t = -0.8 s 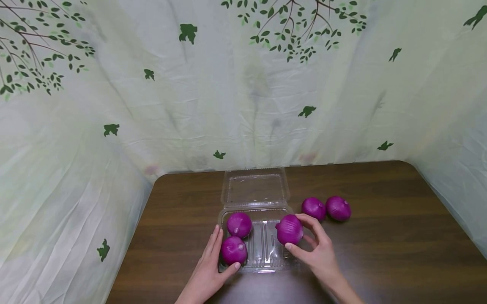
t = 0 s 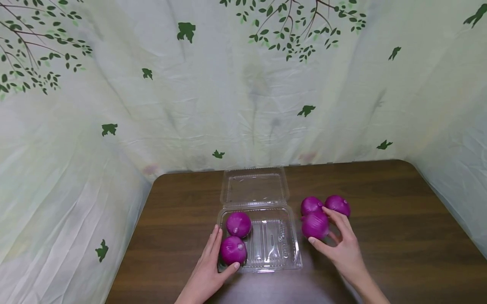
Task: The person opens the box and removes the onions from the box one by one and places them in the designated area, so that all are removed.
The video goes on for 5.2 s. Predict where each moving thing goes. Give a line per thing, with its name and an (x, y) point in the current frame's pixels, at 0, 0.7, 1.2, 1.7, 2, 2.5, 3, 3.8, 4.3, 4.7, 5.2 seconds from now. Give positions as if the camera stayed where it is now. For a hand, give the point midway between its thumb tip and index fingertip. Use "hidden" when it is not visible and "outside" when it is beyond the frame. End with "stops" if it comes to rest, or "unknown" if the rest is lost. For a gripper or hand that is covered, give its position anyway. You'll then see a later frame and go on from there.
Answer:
purple onion: (315, 225) (344, 219) (356, 215) (366, 208) (369, 207) (367, 204) (364, 202) (361, 203) stops
right hand: (309, 223) (336, 218) (350, 214) (359, 207) (361, 206) (359, 202) (356, 200) (358, 203) (361, 208) (352, 217) (324, 224)

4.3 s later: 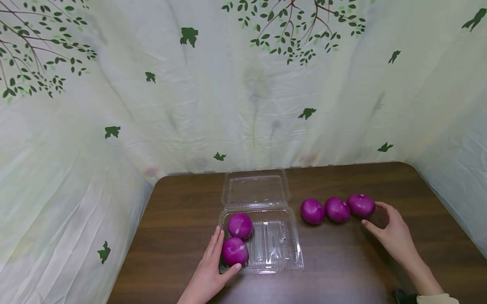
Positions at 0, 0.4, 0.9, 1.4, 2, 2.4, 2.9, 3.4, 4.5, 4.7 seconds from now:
right hand: (362, 210) (352, 219) (325, 226) (300, 233) (277, 241) (261, 248) (245, 248) (231, 246) (224, 246) (224, 244)

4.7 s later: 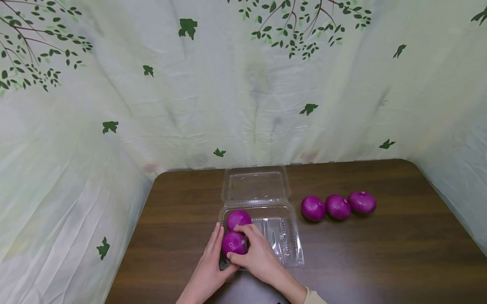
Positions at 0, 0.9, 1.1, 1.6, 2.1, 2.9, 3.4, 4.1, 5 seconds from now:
purple onion: (235, 244) (239, 242) (242, 241) (257, 237) (276, 235) (299, 234) (313, 233) (321, 235) (324, 235)
right hand: (224, 242) (228, 240) (232, 239) (247, 236) (267, 233) (290, 232) (305, 232) (312, 234) (317, 235)

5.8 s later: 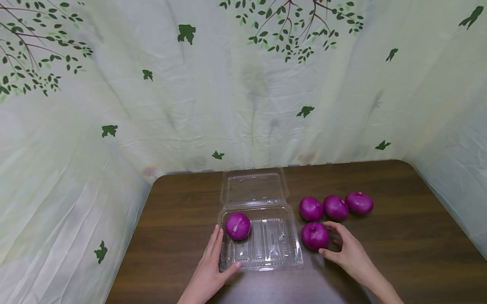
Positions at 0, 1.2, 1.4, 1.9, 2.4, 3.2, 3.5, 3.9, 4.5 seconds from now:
purple onion: (237, 226) (237, 226) (237, 226) (237, 226) (237, 226) (233, 237) (234, 240) (235, 242) (237, 239)
right hand: (313, 236) (281, 234) (272, 236) (250, 233) (237, 228) (228, 225) (224, 231) (225, 234) (229, 231)

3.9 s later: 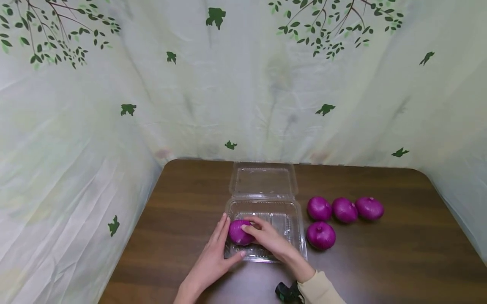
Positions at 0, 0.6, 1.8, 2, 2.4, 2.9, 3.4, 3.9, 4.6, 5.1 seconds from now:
purple onion: (242, 232) (245, 229) (266, 227) (273, 227) (283, 229) (296, 229) (315, 230) (337, 234) (354, 239) (353, 238)
right hand: (234, 223) (238, 221) (260, 222) (267, 223) (278, 225) (291, 225) (312, 227) (333, 230) (345, 235) (345, 234)

